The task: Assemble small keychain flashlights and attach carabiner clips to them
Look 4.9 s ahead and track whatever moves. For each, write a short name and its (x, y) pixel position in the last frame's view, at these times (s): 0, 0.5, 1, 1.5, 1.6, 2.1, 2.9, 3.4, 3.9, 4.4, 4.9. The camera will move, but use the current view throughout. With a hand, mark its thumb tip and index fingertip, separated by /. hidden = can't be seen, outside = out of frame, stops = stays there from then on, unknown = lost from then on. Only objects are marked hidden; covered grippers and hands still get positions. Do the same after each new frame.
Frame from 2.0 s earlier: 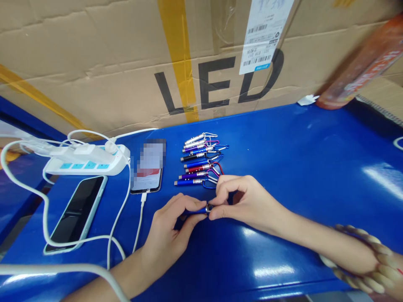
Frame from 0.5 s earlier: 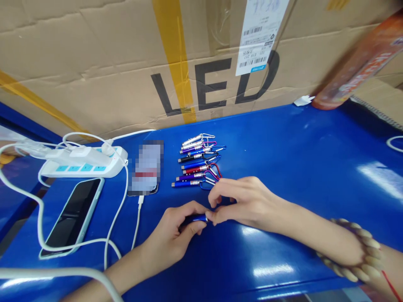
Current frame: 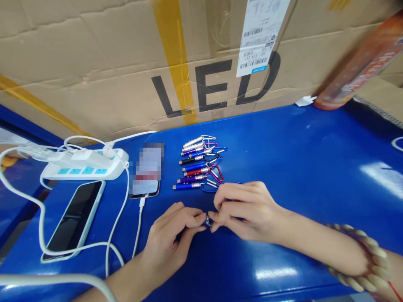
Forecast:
blue keychain flashlight: (201, 222) (200, 214) (196, 208) (198, 214) (199, 216) (201, 220) (195, 211) (191, 207) (190, 206) (192, 204) (194, 205)
small silver metal ring: (209, 221) (209, 215) (209, 207) (209, 214) (209, 215) (211, 219) (205, 209) (201, 203) stops
left hand: (200, 217)/(203, 233) (198, 215)/(203, 224) (198, 213)/(206, 199) (199, 214)/(210, 214) (200, 217)/(211, 216) (202, 218)/(213, 215) (194, 217)/(213, 209) (194, 207)/(207, 200) stops
right hand: (215, 211)/(219, 224) (208, 219)/(212, 217) (207, 213)/(213, 210) (209, 209)/(210, 222) (210, 210)/(210, 224) (212, 212)/(217, 223) (201, 217)/(228, 224) (228, 179)/(204, 178) (216, 190)/(206, 169) (217, 188)/(207, 167) (237, 162)/(273, 194)

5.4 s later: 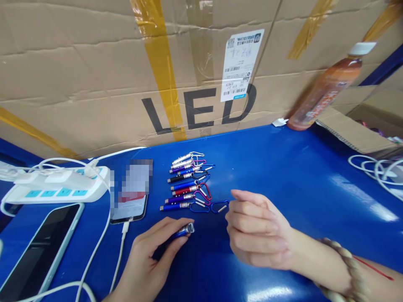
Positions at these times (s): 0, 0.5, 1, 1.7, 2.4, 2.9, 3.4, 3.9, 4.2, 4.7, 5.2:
small silver metal ring: (191, 227) (193, 231) (193, 230) (191, 229) (191, 229) (192, 230) (194, 231) (194, 232) (195, 234) (193, 236) (190, 238)
left hand: (185, 234)/(196, 223) (186, 236)/(199, 226) (187, 236)/(200, 224) (185, 236)/(197, 225) (183, 234)/(196, 223) (186, 235)/(197, 226) (187, 238)/(198, 227) (188, 238)/(199, 229) (188, 240)/(198, 231) (185, 240)/(199, 235) (184, 241)/(199, 240)
right hand: (232, 189)/(272, 221) (237, 204)/(257, 214) (233, 196)/(256, 215) (228, 217)/(240, 210) (215, 232)/(226, 210) (214, 192)/(240, 209) (212, 199)/(241, 222) (210, 199)/(236, 219) (208, 204)/(235, 220) (198, 221)/(212, 216) (193, 242)/(189, 242)

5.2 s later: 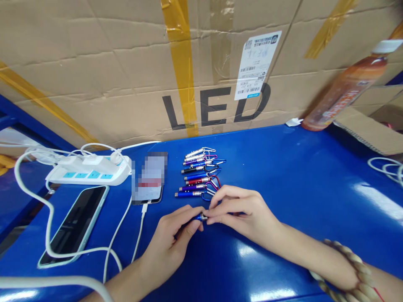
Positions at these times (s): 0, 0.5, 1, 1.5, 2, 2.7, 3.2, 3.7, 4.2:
blue keychain flashlight: (198, 217) (199, 222) (202, 224) (201, 221) (201, 220) (204, 228) (203, 231) (199, 226) (190, 213)
small silver metal ring: (205, 216) (209, 221) (208, 223) hidden hidden (213, 229) (212, 229) hidden hidden
left hand: (199, 219)/(213, 219) (198, 223)/(210, 220) (197, 221)/(202, 235) (197, 222)/(210, 214) (197, 223)/(213, 215) (202, 228)/(215, 233) (201, 229)/(206, 238) (198, 222)/(211, 217) (192, 213)/(199, 215)
right hand: (208, 219)/(204, 218) (204, 229)/(211, 223) (200, 231)/(212, 227) (203, 229)/(216, 227) (205, 227)/(217, 219) (214, 226)/(217, 236) (207, 234)/(224, 235) (197, 229)/(218, 233) (252, 179)/(235, 196)

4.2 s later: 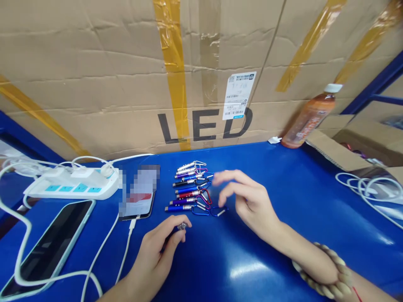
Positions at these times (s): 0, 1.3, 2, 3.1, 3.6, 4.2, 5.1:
blue keychain flashlight: (179, 227) (182, 232) (181, 232) (182, 232) (183, 231) (183, 232) (187, 240)
left hand: (181, 228)/(188, 229) (186, 231)/(196, 231) (185, 233)/(194, 231) (184, 232)/(195, 228) (184, 232)/(196, 228) (184, 233)/(196, 231) (190, 239)/(191, 256)
right hand: (236, 193)/(220, 209) (209, 237)/(212, 252) (207, 230)/(204, 237) (214, 237)/(213, 256) (221, 232)/(216, 262) (218, 237)/(214, 262) (198, 227)/(195, 234)

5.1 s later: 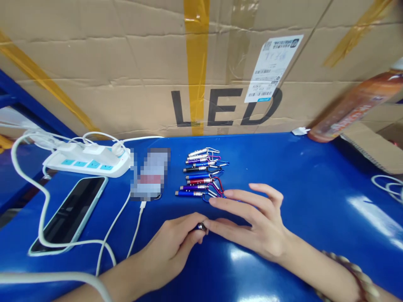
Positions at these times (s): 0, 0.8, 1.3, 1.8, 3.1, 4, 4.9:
blue keychain flashlight: (199, 226) (202, 222) (201, 221) (203, 227) (200, 221) (201, 224) (207, 239)
left hand: (202, 227)/(202, 243) (200, 224)/(212, 220) (197, 221)/(212, 216) (200, 228)/(213, 230) (199, 223)/(210, 221) (196, 222)/(206, 225) (201, 234)/(226, 216)
right hand: (214, 216)/(210, 223) (210, 219)/(213, 228) (209, 220)/(214, 221) (213, 224)/(211, 225) (206, 225)/(209, 222) (200, 228)/(216, 230) (202, 253)/(216, 240)

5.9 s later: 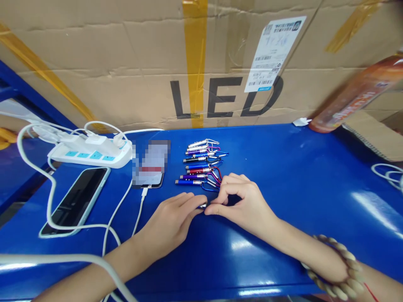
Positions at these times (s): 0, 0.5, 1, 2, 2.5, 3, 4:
blue keychain flashlight: (201, 206) (231, 223) (271, 244) hidden hidden hidden (233, 197)
long white cable: (79, 226) (79, 226) (79, 226) (97, 265) (70, 268) outside (16, 259)
right hand: (201, 207)/(220, 210) (280, 169)/(284, 183) (278, 186)/(265, 186) (128, 289)/outside (45, 280)/(75, 282) outside (246, 200)/(240, 196)

